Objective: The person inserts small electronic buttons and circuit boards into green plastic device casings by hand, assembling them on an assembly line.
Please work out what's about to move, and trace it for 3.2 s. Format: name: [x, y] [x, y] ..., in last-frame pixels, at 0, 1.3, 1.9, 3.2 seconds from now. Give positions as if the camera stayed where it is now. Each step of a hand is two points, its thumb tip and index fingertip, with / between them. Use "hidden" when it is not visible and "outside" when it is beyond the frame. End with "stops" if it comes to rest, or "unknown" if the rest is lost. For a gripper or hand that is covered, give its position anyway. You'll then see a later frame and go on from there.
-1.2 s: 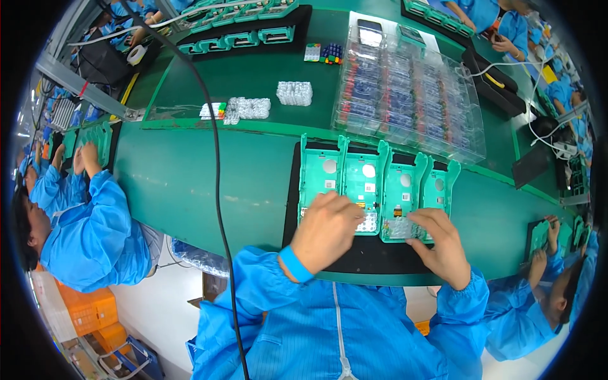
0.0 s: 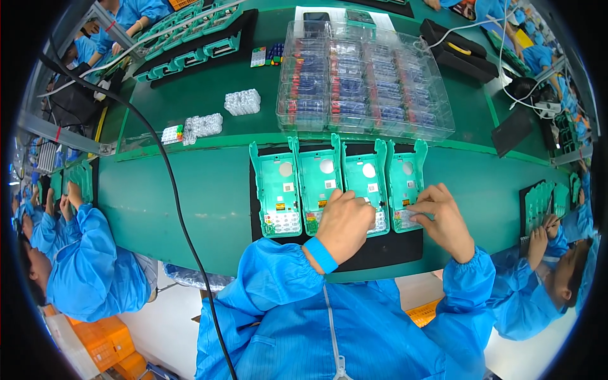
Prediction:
black tray of green casings: [337, 204] [337, 204] [337, 204] [459, 204]
translucent rubber keypad: [406, 219] [408, 221] [408, 219] [497, 216]
left hand: [364, 223]/[366, 225] [369, 225]/[368, 225] [300, 215]/[297, 199] [429, 215]/[425, 178]
right hand: [417, 221]/[410, 210] [416, 233]/[407, 213] [428, 222]/[428, 206] [503, 211]/[511, 193]

